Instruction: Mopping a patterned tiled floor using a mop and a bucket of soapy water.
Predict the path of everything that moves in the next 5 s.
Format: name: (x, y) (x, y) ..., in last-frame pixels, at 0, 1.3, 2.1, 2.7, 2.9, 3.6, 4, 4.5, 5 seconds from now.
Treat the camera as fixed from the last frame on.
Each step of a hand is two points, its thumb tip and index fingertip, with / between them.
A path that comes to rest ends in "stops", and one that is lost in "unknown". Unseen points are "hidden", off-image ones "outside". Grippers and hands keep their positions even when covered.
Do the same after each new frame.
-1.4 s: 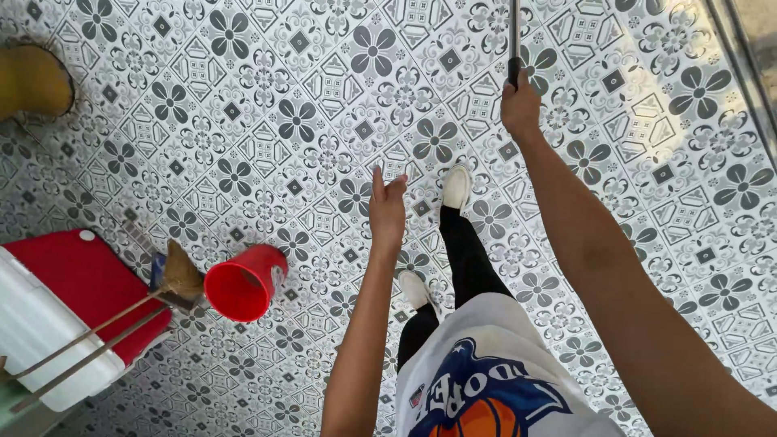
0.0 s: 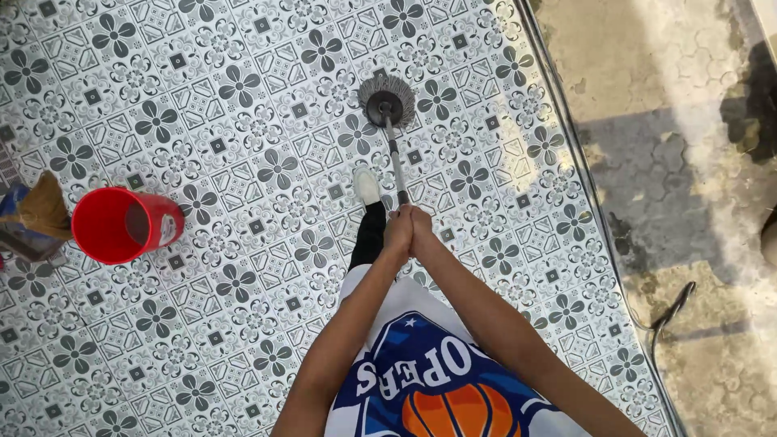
spin mop with grey head: (393, 146) (402, 128) (333, 35) (362, 129) (307, 64) (346, 139) (292, 105) (248, 89) (305, 160)
left hand: (412, 202)/(404, 212) (444, 169)/(438, 174) (337, 141)/(347, 151) (405, 161)/(404, 168) (349, 110)/(347, 119) (409, 166)/(402, 177) (348, 140)/(346, 143) (307, 177)/(284, 199) (368, 156)/(376, 159)
right hand: (405, 211)/(407, 215) (449, 176)/(447, 175) (368, 104)/(369, 99) (413, 178)/(415, 169) (359, 117)/(364, 112) (405, 166)/(406, 157) (352, 134)/(352, 129) (317, 140)/(318, 131) (377, 160)/(378, 151)

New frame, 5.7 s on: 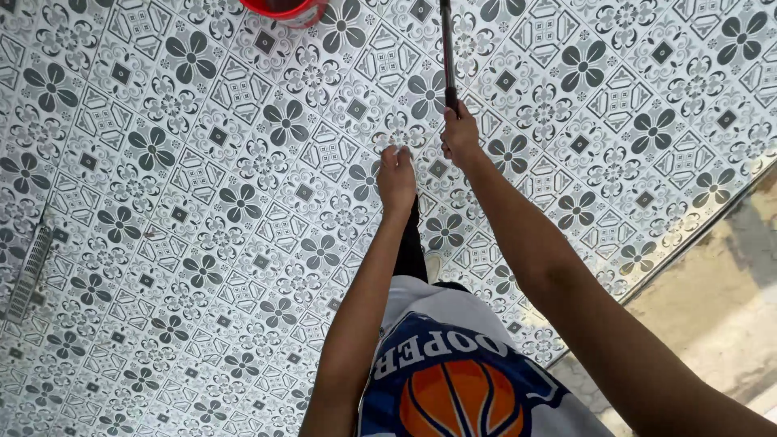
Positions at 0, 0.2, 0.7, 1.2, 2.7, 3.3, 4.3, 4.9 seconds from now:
spin mop with grey head: (446, 24) (438, 111) (422, 54) outside outside (377, 34) outside (311, 126)
left hand: (404, 148)/(398, 148) (469, 205)/(455, 204) (452, 144)/(452, 156) (274, 26)/(274, 48) (347, 76)/(347, 81) (434, 129)/(415, 125) (331, 139)/(342, 144) (338, 169)/(355, 173)
right hand: (450, 107)/(458, 102) (460, 194)/(465, 182) (450, 139)/(460, 130) outside (373, 3)/(373, 7) (442, 121)/(447, 107) (357, 100)/(367, 91) (349, 191)/(349, 192)

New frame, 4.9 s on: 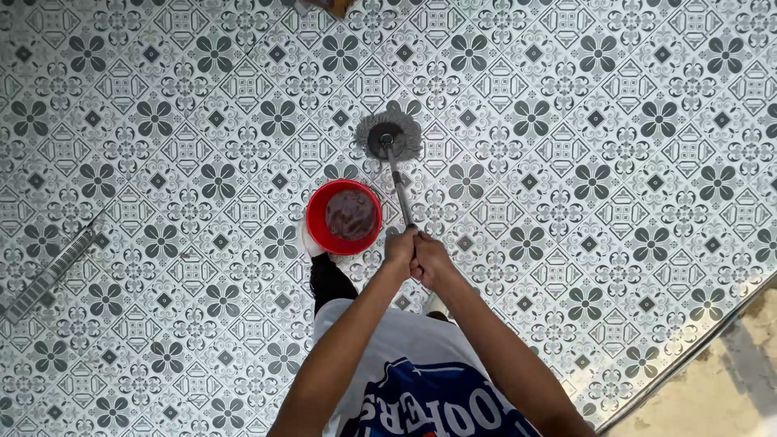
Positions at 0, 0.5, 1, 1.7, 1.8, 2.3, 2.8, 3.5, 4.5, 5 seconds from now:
spin mop with grey head: (397, 178) (339, 46) (262, 144) (253, 120) (248, 125) (220, 135) (319, 23) (235, 124) (264, 130) (361, 96)
left hand: (415, 213)/(422, 221) (295, 137)/(305, 152) (269, 204)/(279, 213) (287, 179)/(292, 183) (278, 174)/(284, 176) (201, 177)/(212, 172) (267, 79)/(273, 77) (155, 176)/(172, 168) (191, 182)/(205, 173) (284, 114)/(287, 124)
right hand: (414, 235)/(410, 237) (339, 105)/(342, 106) (242, 212)/(239, 213) (234, 157)/(240, 161) (228, 169)/(231, 170) (166, 191)/(189, 191) (290, 78)/(299, 82) (203, 192)/(222, 197) (218, 182)/(226, 183) (317, 138)/(317, 139)

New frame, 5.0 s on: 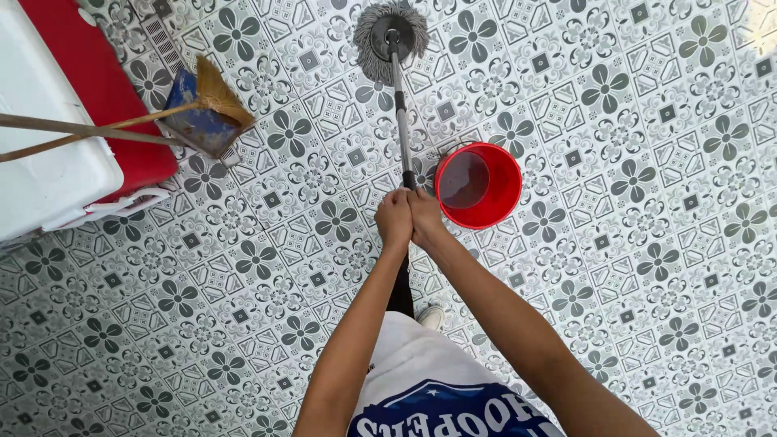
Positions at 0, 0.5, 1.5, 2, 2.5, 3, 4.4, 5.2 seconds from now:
spin mop with grey head: (399, 101) (429, 99) (472, 1) (533, 94) outside (662, 126) (738, 81) outside
left hand: (404, 190)/(405, 193) (431, 218)/(430, 212) (469, 129)/(456, 132) (591, 174)/(570, 181) (652, 78)/(621, 87) (676, 213)/(633, 212) outside/(765, 142) outside
right hand: (417, 170)/(415, 172) (454, 194)/(448, 192) (495, 97)/(495, 103) (547, 192)/(546, 191) (579, 59)/(578, 63) (668, 218)/(640, 220) (704, 140)/(691, 143) (760, 16)/(737, 26)

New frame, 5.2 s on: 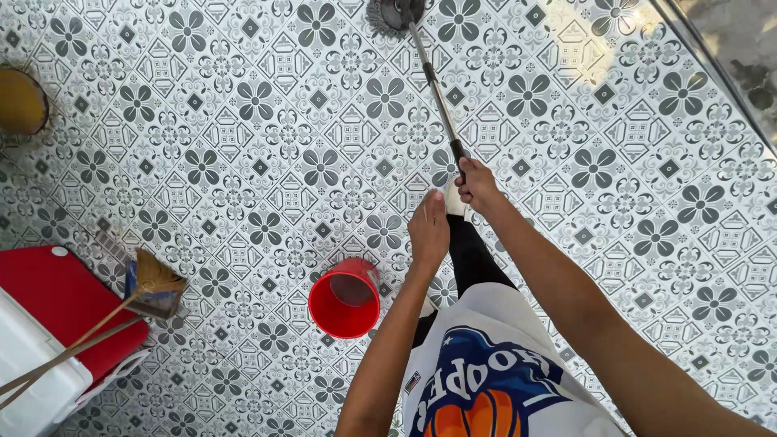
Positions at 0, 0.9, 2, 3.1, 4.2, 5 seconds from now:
spin mop with grey head: (429, 73) outside outside (552, 121) (526, 200) (481, 54)
left hand: (441, 194)/(440, 191) (472, 36)/(453, 35) (519, 38)/(513, 4) (563, 233)/(589, 209) (587, 318)/(595, 295) (505, 186)/(482, 179)
right hand: (465, 158)/(463, 159) (493, 31)/(489, 37) (516, 37)/(511, 54) (537, 193)/(537, 196) (535, 255)/(523, 260) (488, 140)/(488, 144)

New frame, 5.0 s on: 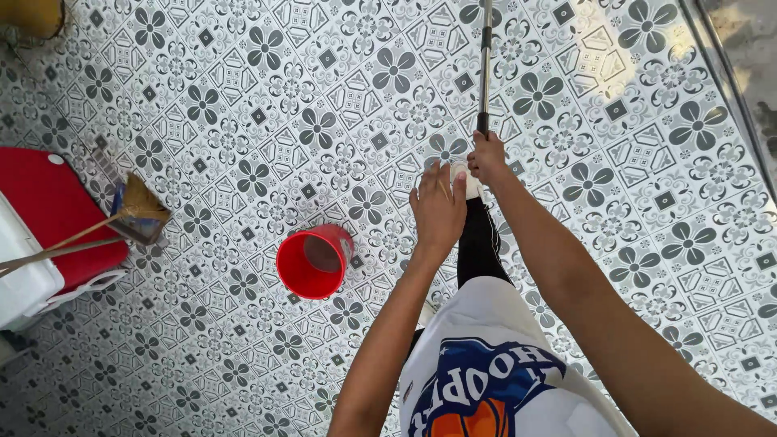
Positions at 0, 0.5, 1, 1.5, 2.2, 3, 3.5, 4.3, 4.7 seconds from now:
spin mop with grey head: (487, 39) (424, 205) (429, 54) (390, 231) (360, 95) (408, 253) (417, 266) (327, 160) (381, 261)
left hand: (464, 175)/(449, 164) (453, 308)/(465, 307) (412, 165)/(416, 171) (422, 345)/(419, 321) (355, 235)/(348, 226) outside (459, 314)/(444, 307) (339, 280)/(344, 271) (440, 299)/(457, 303)
right hand: (477, 131)/(477, 135) (442, 213)/(445, 214) (447, 103)/(440, 111) (413, 288)/(419, 288) (402, 150)/(407, 156) (448, 293)/(450, 297) (455, 299)/(464, 300) (359, 190)/(362, 192) (448, 297)/(449, 294)

